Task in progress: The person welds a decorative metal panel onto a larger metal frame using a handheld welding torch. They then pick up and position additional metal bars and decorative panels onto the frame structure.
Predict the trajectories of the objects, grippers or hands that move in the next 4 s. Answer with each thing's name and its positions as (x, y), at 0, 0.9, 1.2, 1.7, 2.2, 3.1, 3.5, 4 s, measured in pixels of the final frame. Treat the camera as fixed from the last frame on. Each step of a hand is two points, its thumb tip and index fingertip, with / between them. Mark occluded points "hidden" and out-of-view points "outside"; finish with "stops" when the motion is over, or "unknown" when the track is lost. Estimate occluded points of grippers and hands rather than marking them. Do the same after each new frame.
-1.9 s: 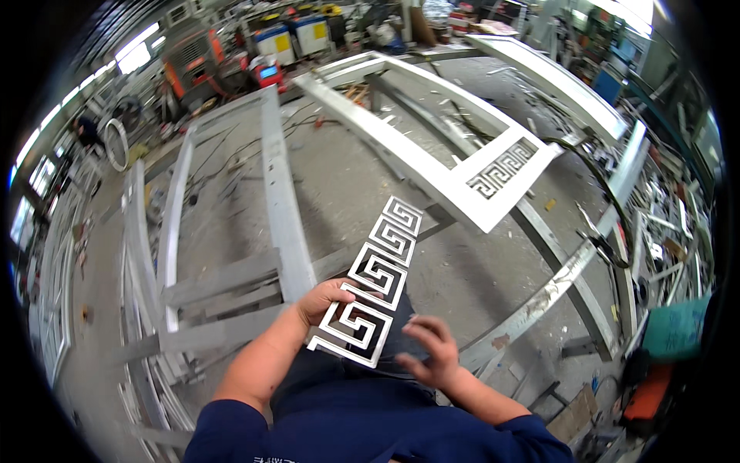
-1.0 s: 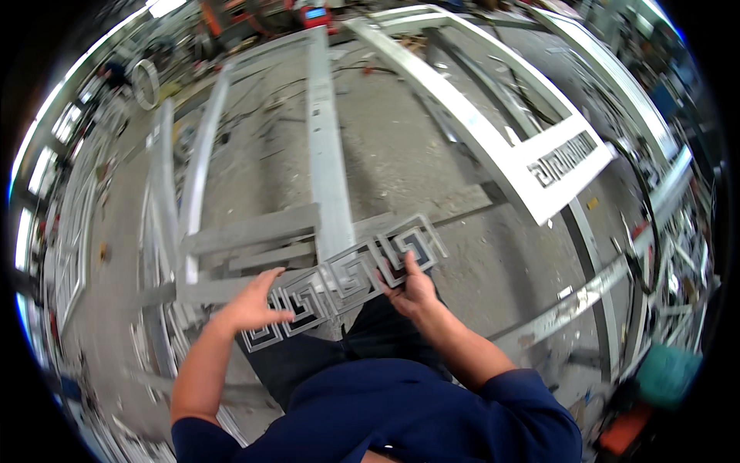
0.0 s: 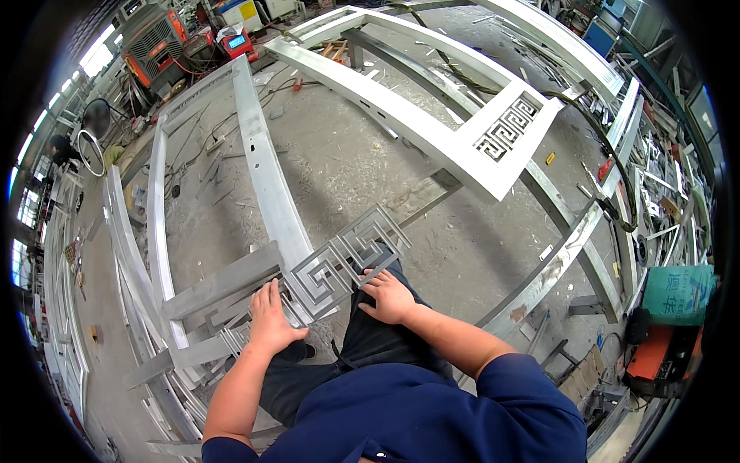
Greek-key decorative metal panel: (317, 284) (348, 255) (368, 220) (367, 231) (365, 236) (211, 320) (220, 315) (230, 312)
left hand: (303, 330)/(272, 281) (334, 304)/(308, 251) (360, 265)/(334, 219) (363, 265)/(340, 221) (363, 275)/(333, 231) (222, 352)/(188, 313) (221, 345)/(197, 302) (223, 337)/(211, 293)
right hand: (362, 307)/(360, 284) (515, 277)/(522, 270) (518, 285)/(523, 278) (524, 293)/(527, 282) (526, 287)/(528, 280) (365, 268)/(364, 244) (358, 262)/(364, 248) (360, 261)/(366, 251)

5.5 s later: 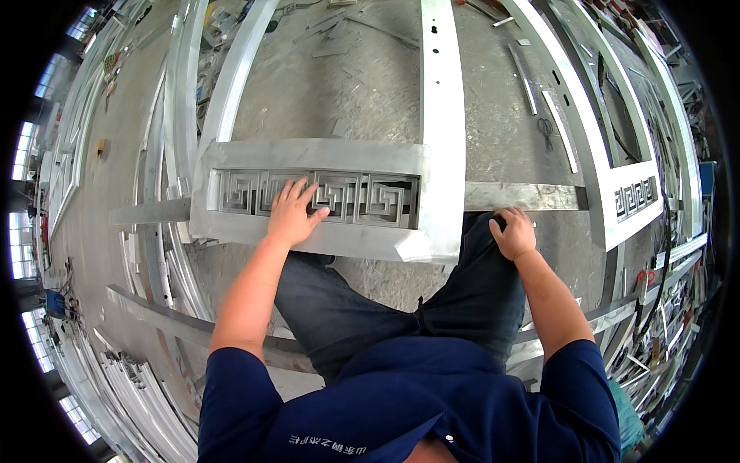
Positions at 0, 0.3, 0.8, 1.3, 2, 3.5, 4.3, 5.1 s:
left hand: (325, 211)/(313, 184) (321, 207)/(313, 182) (322, 205)/(310, 182) (315, 200)/(303, 181) (317, 195)/(304, 185) (261, 195)/(256, 199) stops
right hand: (493, 221)/(498, 216) (492, 222)/(498, 214) (396, 210)/(396, 187) (394, 203)/(398, 185) (398, 201)/(401, 183) stops

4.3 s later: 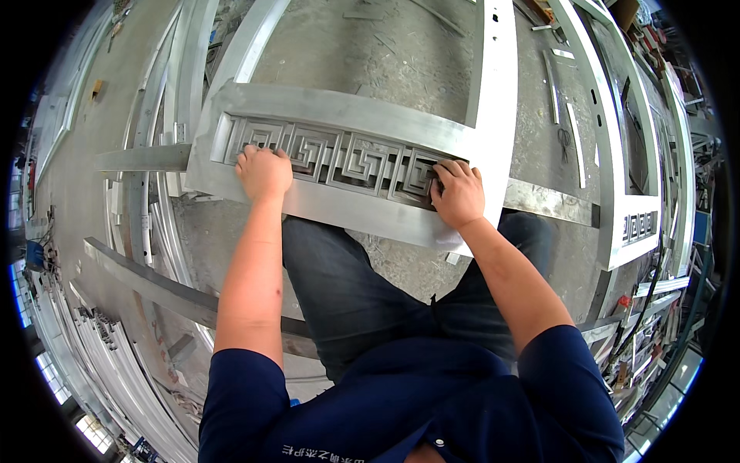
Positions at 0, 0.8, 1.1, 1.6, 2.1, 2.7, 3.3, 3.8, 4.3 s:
right hand: (437, 180)/(437, 167) (437, 181)/(437, 167) (438, 180)/(436, 168) (440, 179)/(438, 165) (467, 177)/(464, 166) (464, 183)/(459, 165) (467, 184)/(462, 164) (456, 194)/(458, 163) (456, 198)/(457, 162)

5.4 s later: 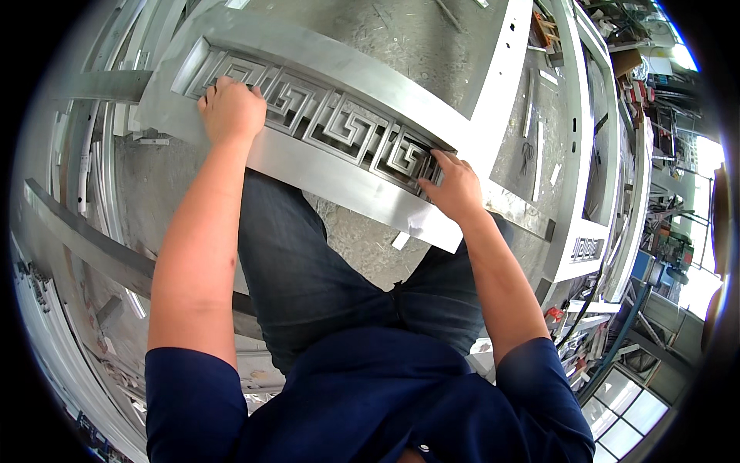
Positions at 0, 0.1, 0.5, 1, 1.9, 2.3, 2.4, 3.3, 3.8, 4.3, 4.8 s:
right hand: (424, 181)/(437, 152) (418, 182)/(434, 150) (411, 186)/(426, 149) (408, 185)/(425, 147) (409, 186)/(426, 147) (410, 185)/(427, 146) (410, 185)/(427, 146) (408, 183)/(425, 144) (455, 171)/(480, 151) (448, 172)/(466, 153) (451, 173)/(463, 155)

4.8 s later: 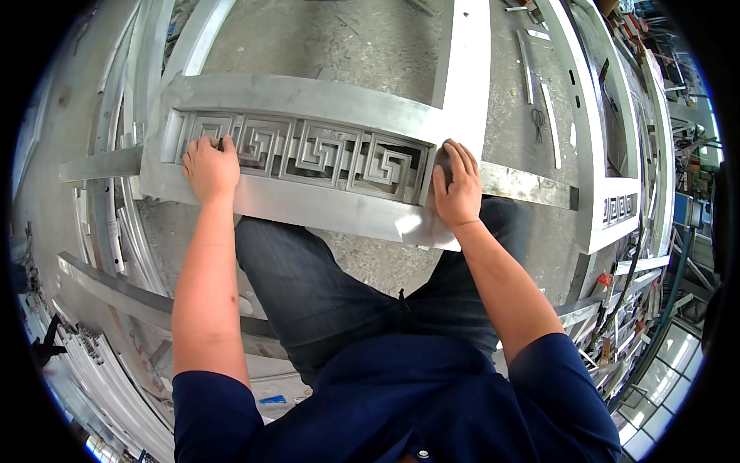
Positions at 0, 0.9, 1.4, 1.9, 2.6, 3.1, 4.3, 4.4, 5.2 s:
Greek-key decorative metal panel: (291, 149) (291, 148) (294, 152) (299, 151) (310, 149) stops
left hand: (225, 138)/(213, 143) (287, 149)/(259, 131) (315, 155)/(285, 139) (314, 152)/(289, 141) (305, 272)/(291, 259) (304, 250)/(290, 237) outside outside (466, 253)/(444, 249)

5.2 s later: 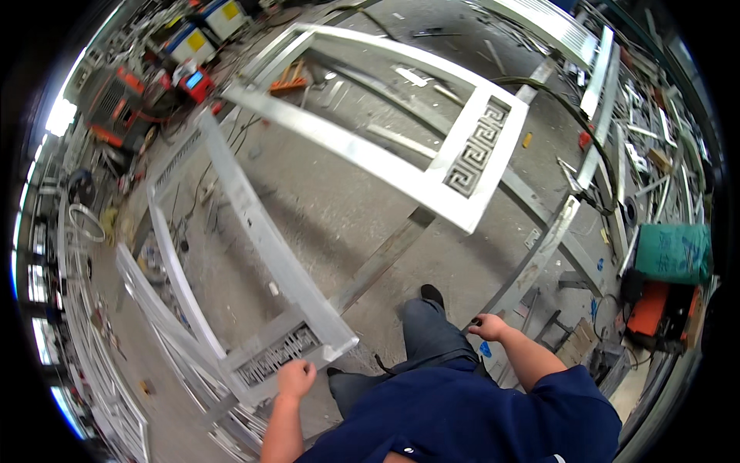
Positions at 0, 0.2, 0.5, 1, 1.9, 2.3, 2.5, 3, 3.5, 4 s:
handheld welding torch with sleeved cable: (575, 185) (575, 185) (575, 185) (575, 185) (565, 190) (573, 159) (577, 126) (556, 117) (485, 161) (425, 457)
left hand: (313, 367)/(306, 371) (323, 372)/(317, 377) (324, 354)/(318, 358) (340, 292)/(335, 297) (431, 256)/(425, 267) (500, 197)/(485, 199) (568, 174)/(554, 169) (586, 164)/(588, 166) (486, 181)/(498, 184) (415, 446)/(433, 416)
right hand: (469, 329)/(475, 320) (515, 300)/(517, 299) (527, 304)/(527, 306) (547, 286)/(552, 286) (566, 202)/(564, 199) (571, 183)/(569, 178) (580, 140)/(572, 133) (565, 125)/(562, 111) (579, 112)/(555, 110) (475, 99)/(479, 106)

